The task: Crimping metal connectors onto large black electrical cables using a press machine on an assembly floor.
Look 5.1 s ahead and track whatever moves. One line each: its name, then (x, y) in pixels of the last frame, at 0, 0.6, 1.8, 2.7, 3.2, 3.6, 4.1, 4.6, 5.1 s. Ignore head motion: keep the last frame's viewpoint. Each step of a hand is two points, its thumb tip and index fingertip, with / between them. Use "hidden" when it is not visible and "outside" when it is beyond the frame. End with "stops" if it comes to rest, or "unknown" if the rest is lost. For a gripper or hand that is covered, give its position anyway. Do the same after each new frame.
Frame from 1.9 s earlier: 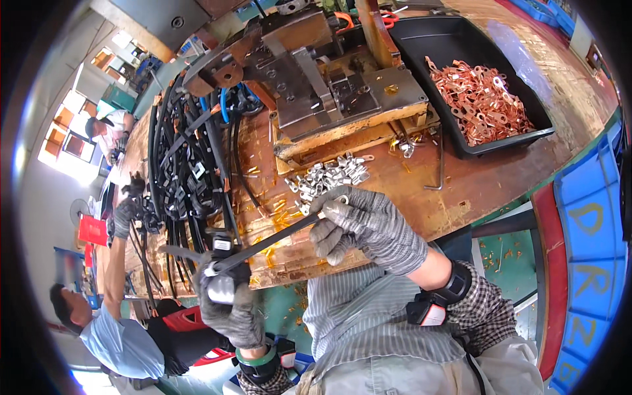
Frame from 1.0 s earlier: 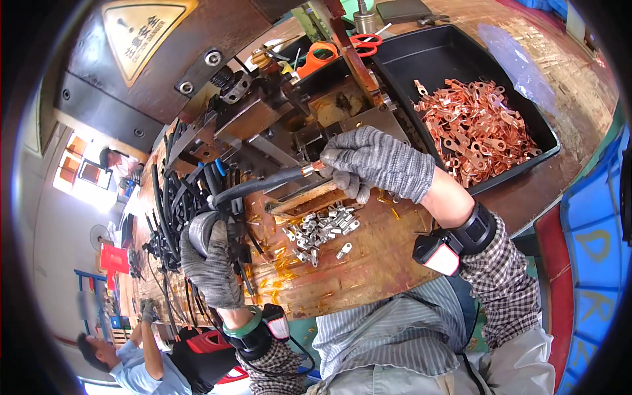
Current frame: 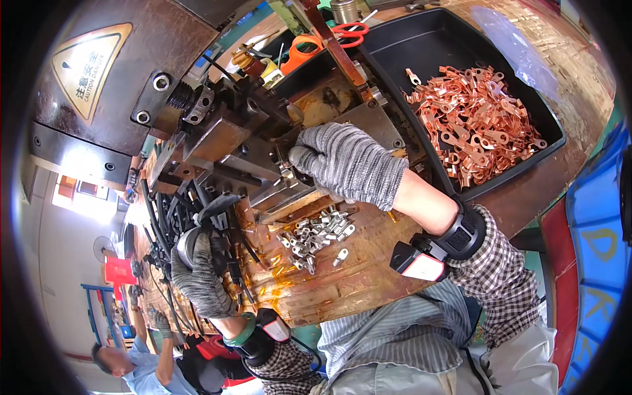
black cable assembly with plastic housing: (190, 246) (189, 247) (226, 363) outside hidden hidden hidden (622, 215) hidden
silver cable lug: (286, 167) (289, 162) (336, 319) hidden hidden hidden hidden hidden hidden
left hand: (203, 238)/(195, 232) (202, 239)/(193, 234) (204, 367)/(197, 342) outside (301, 337)/(278, 327) (246, 312)/(228, 300) (254, 280)/(241, 272) (263, 253)/(248, 243) (239, 297)/(226, 288)
right hand: (290, 153)/(307, 152) (323, 126)/(330, 111) (341, 330)/(323, 285) unknown

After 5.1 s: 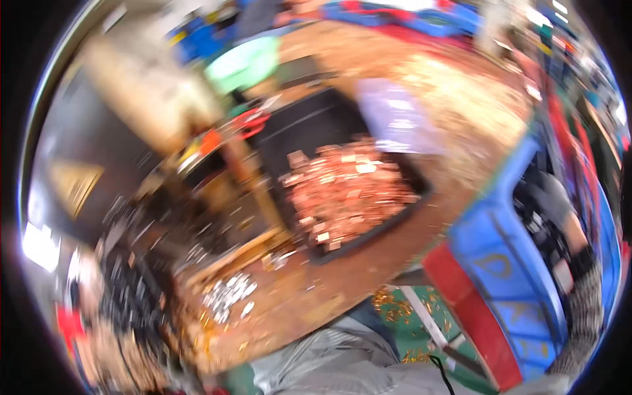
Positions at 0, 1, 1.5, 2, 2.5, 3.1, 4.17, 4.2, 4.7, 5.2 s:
black cable assembly with plastic housing: (134, 319) (134, 319) (134, 319) (142, 314) (172, 357) (196, 364) (180, 337) stops
silver cable lug: (247, 309) (247, 309) (247, 309) (247, 309) (247, 309) (247, 309) (247, 309) (247, 309) (238, 327) (230, 330)
left hand: (178, 356)/(166, 348) (188, 365)/(181, 361) (150, 372)/(149, 366) (161, 324)/(143, 304) (163, 371)/(154, 361) (186, 366)/(189, 357) (234, 344)/(228, 332) (233, 345)/(227, 333) (221, 337)/(218, 330) (221, 334)/(220, 327)

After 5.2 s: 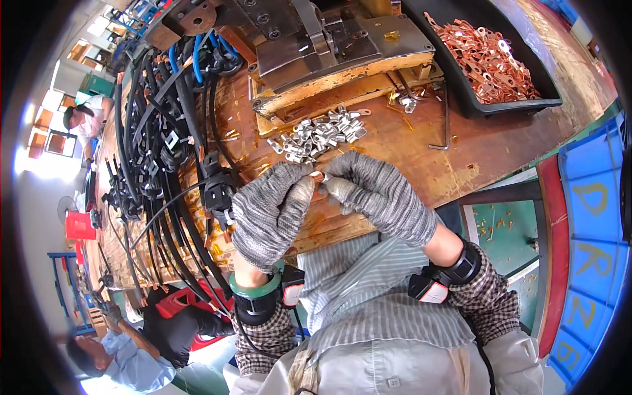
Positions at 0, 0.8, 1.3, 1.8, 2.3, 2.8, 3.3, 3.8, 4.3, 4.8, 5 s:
black cable assembly with plastic housing: (218, 194) (220, 191) (222, 192) (223, 190) (224, 194) (221, 196) (219, 203) (225, 220) stops
silver cable lug: (324, 178) (332, 175) (334, 180) (335, 179) (337, 186) (333, 190) (330, 205) (340, 215) (343, 213) (335, 216) (334, 218)
left hand: (309, 182)/(307, 172) (322, 184)/(316, 169) (320, 191)/(314, 175) (326, 192)/(319, 171) (326, 203)/(322, 183) (324, 201)/(319, 182) (319, 219)/(314, 200) (330, 232)/(325, 213) (331, 226)/(331, 209) (327, 231)/(325, 209) (326, 230)/(327, 211)
right hand: (335, 186)/(327, 179) (341, 182)/(334, 177) (343, 189)/(335, 181) (345, 183)/(334, 181) (347, 190)/(336, 179) (344, 196)/(335, 178) (346, 204)/(344, 194) (352, 224)/(350, 204) (356, 221)/(355, 207) (354, 222)/(347, 208) (351, 224)/(346, 211)

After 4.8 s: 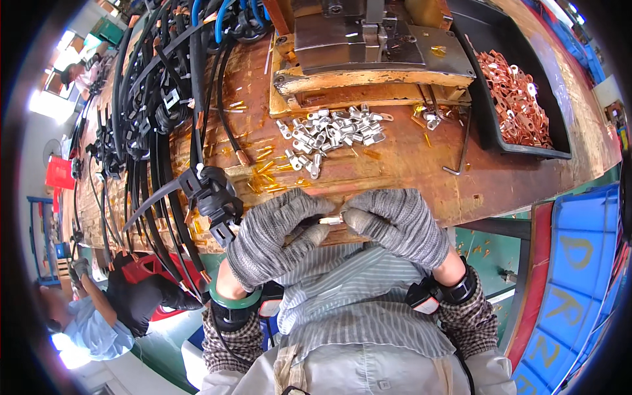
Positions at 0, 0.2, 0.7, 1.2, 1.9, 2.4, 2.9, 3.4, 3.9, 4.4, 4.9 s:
black cable assembly with plastic housing: (217, 199) (215, 198) (217, 199) (205, 206) (156, 96) (166, 67) (188, 43) (169, 69) (173, 62) (139, 159) (277, 259)
silver cable lug: (335, 219) (334, 221) (318, 220) (350, 186) (429, 99) (370, 47) (374, 32) (352, 45) (360, 35) (324, 185) hidden
left hand: (323, 233)/(326, 210) (322, 232)/(327, 212) (197, 223)/(192, 221) (183, 198)/(180, 178) (207, 155)/(172, 54) (199, 92)/(162, 61) (216, 63)/(185, 37) (201, 74)/(178, 42) (213, 67)/(181, 40) (187, 163)/(134, 103) (272, 271)/(266, 237)
right hand: (354, 229)/(348, 213) (351, 232)/(347, 216) (331, 224)/(335, 214) (309, 215)/(318, 206) (453, 104)/(434, 122) (404, 39)/(391, 65) (389, 28)/(383, 55) (420, 14)/(419, 32) (492, 11)/(478, 19) (522, 90)/(492, 95) (325, 285)/(319, 246)

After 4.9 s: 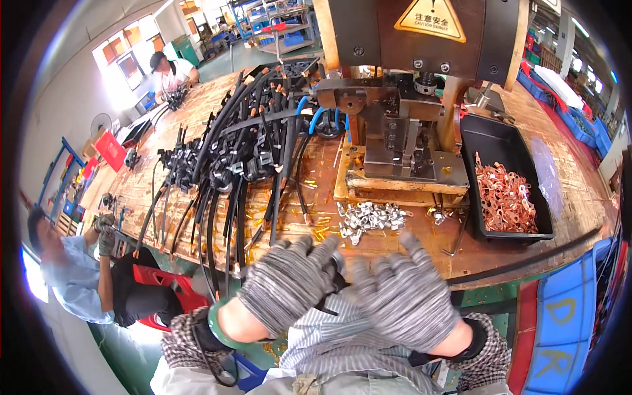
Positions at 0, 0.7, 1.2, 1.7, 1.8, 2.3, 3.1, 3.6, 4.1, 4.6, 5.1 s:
black cable assembly with plastic housing: (331, 275) (263, 184) (255, 200) (266, 196) (261, 196) (270, 195) (275, 197) (277, 200) (272, 198) (265, 194) (286, 173)
copper ring terminal: hidden hidden hidden hidden hidden hidden (507, 177) (423, 244) (415, 249) (413, 233) (419, 168)
left hand: (321, 285)/(325, 262) (309, 232)/(317, 211) (392, 292)/(392, 279) (379, 281)/(386, 270) (385, 277)/(389, 267) (395, 283)/(402, 273) (392, 248)/(399, 239) (392, 252)/(398, 243) (392, 254)/(396, 244) (338, 243)/(338, 231) (345, 185)/(356, 162)
right hand: (358, 295)/(363, 266) (401, 274)/(403, 268) (408, 295)/(404, 282) (492, 256)/(484, 257) (509, 212)/(513, 212) (488, 191)/(493, 191) (510, 178)/(509, 166) (434, 245)/(429, 239) (428, 251)/(421, 245) (424, 234)/(419, 227) (432, 168)/(426, 161)

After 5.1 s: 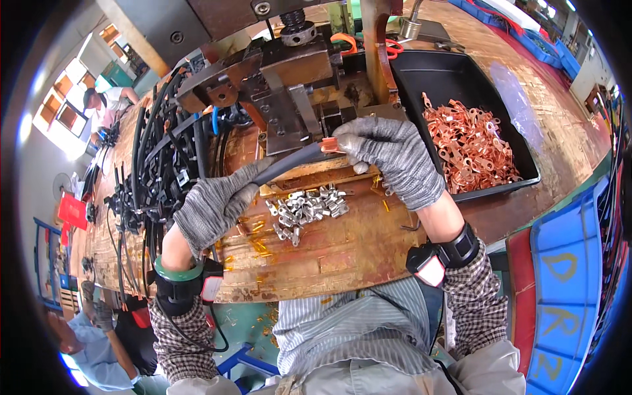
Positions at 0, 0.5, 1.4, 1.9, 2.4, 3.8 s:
black cable assembly with plastic housing: (178, 212) (196, 228) (196, 232) (189, 238) (192, 251) (158, 262)
copper ring terminal: (331, 145) (321, 138) (315, 127) (314, 131) hidden (376, 261)
left hand: (253, 192)/(258, 160) (237, 183)/(247, 167) (228, 181)/(233, 165) (228, 183)/(232, 168) (271, 236)/(278, 217) (163, 240)/(134, 218)
right hand: (346, 141)/(338, 132) (341, 129)/(332, 124) (331, 121)/(327, 117) (379, 95)/(376, 92) (343, 214)/(342, 197) (396, 280)/(394, 219)

